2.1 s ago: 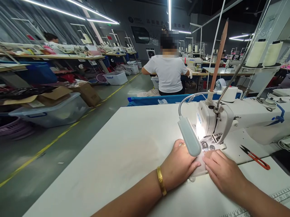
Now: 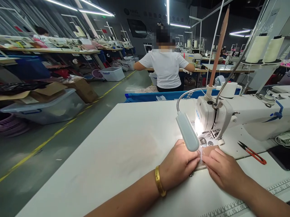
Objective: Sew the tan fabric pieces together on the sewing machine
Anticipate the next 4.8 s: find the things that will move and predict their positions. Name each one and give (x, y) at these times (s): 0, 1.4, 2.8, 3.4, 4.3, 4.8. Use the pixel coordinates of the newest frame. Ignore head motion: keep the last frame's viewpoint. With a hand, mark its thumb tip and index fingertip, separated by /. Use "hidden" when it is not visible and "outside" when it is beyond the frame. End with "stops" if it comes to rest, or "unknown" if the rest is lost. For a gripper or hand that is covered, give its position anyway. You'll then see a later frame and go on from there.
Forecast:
sheer pale tan fabric piece: (200, 156) (201, 154) (201, 154) (200, 153) (203, 148) (196, 148)
left hand: (198, 157)/(199, 164) (198, 153)/(197, 162) (197, 160)/(201, 168) (195, 161)/(198, 169) (194, 146)/(195, 156) (195, 149)/(192, 153)
right hand: (212, 163)/(202, 165) (211, 162)/(201, 164) (211, 165)/(203, 166) (210, 162)/(202, 165) (210, 149)/(205, 147) (212, 151)/(208, 149)

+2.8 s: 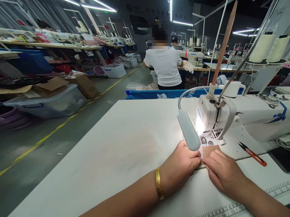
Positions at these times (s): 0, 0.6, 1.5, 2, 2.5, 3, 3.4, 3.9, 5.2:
sheer pale tan fabric piece: (201, 153) (200, 152) (203, 147) (196, 147) (186, 135) hidden hidden hidden hidden
sheer pale tan fabric piece: hidden hidden hidden hidden hidden hidden (185, 187) (191, 161) (199, 158)
left hand: (197, 159)/(200, 167) (194, 160)/(197, 168) (195, 145)/(195, 155) (195, 148)/(192, 152) (175, 131)/(176, 135) (151, 177)/(147, 175) (173, 211)/outside (179, 168)/(177, 166) (193, 157)/(183, 165)
right hand: (211, 165)/(202, 166) (210, 162)/(201, 164) (210, 148)/(205, 146) (212, 151)/(208, 149) (210, 151)/(207, 151) (212, 152)/(209, 151) (205, 167)/(199, 164) (206, 169)/(197, 162) (211, 153)/(211, 158)

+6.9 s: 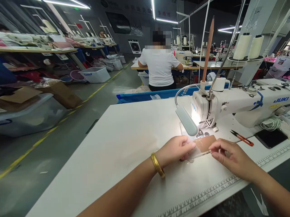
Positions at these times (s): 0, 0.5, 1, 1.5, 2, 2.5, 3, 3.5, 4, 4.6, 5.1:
left hand: (198, 144)/(191, 150) (187, 144)/(183, 145) (188, 141)/(190, 144) (189, 142)/(195, 145) (191, 140)/(195, 147) (187, 143)/(194, 147) (194, 147)/(198, 147) (195, 148)/(199, 147) (194, 150)/(197, 148) (194, 144)/(194, 143) (194, 144)/(193, 144)
right hand: (213, 156)/(210, 157) (206, 169)/(208, 176) (209, 167)/(210, 174) (209, 165)/(210, 171) (210, 164)/(212, 170) (206, 167)/(208, 174) (206, 167)/(209, 173) (207, 167)/(210, 174) (206, 152)/(199, 154) (205, 148)/(197, 148) (205, 149)/(197, 149)

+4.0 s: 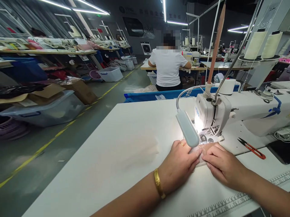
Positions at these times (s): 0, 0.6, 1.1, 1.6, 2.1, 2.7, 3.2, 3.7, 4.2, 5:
left hand: (197, 158)/(200, 156) (197, 151)/(196, 149) (196, 151)/(196, 151) (195, 152)/(197, 153) (196, 160)/(199, 159) (196, 157)/(195, 165) (196, 158)/(196, 166) (196, 156)/(194, 165) (197, 154)/(201, 160) (196, 157)/(199, 166)
right hand: (210, 162)/(201, 163) (209, 157)/(200, 156) (208, 157)/(200, 157) (208, 156)/(204, 160) (208, 156)/(200, 157) (211, 155)/(208, 162) (210, 158)/(205, 163) (212, 160)/(205, 165) (212, 164)/(206, 170) (213, 163)/(204, 167)

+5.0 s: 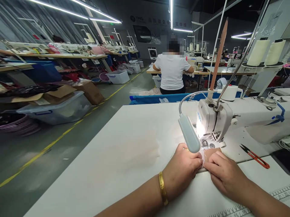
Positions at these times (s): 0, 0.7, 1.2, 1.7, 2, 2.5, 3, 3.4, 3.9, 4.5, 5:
left hand: (197, 162)/(199, 172) (198, 157)/(200, 166) (199, 159)/(203, 165) (198, 154)/(199, 163) (197, 153)/(198, 159) (198, 152)/(197, 160) (198, 152)/(198, 160) (199, 154)/(199, 163) (200, 156)/(202, 163) (196, 160)/(201, 169) (195, 159)/(197, 169)
right hand: (214, 169)/(205, 173) (214, 166)/(204, 168) (214, 164)/(212, 172) (214, 165)/(205, 167) (215, 166)/(206, 168) (214, 167)/(202, 164) (213, 166)/(201, 164) (214, 167)/(201, 166) (213, 167)/(202, 166) (213, 166)/(204, 167) (213, 164)/(201, 164)

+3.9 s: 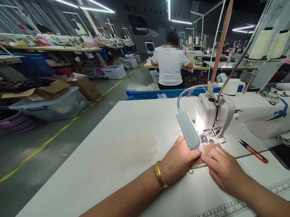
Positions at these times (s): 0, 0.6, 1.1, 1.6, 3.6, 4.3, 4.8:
sheer pale tan fabric piece: hidden hidden hidden hidden (142, 154) (134, 155) (188, 190)
left hand: (199, 152)/(201, 159) (195, 156)/(200, 164) (194, 155)/(196, 165) (196, 145)/(198, 154) (134, 154)/(132, 155) (121, 150)/(123, 155) (186, 193)/(183, 197)
right hand: (213, 163)/(201, 162) (213, 162)/(203, 163) (212, 159)/(200, 160) (209, 154)/(202, 154) (213, 155)/(208, 150) (213, 155)/(208, 151) (193, 185)/(187, 164)

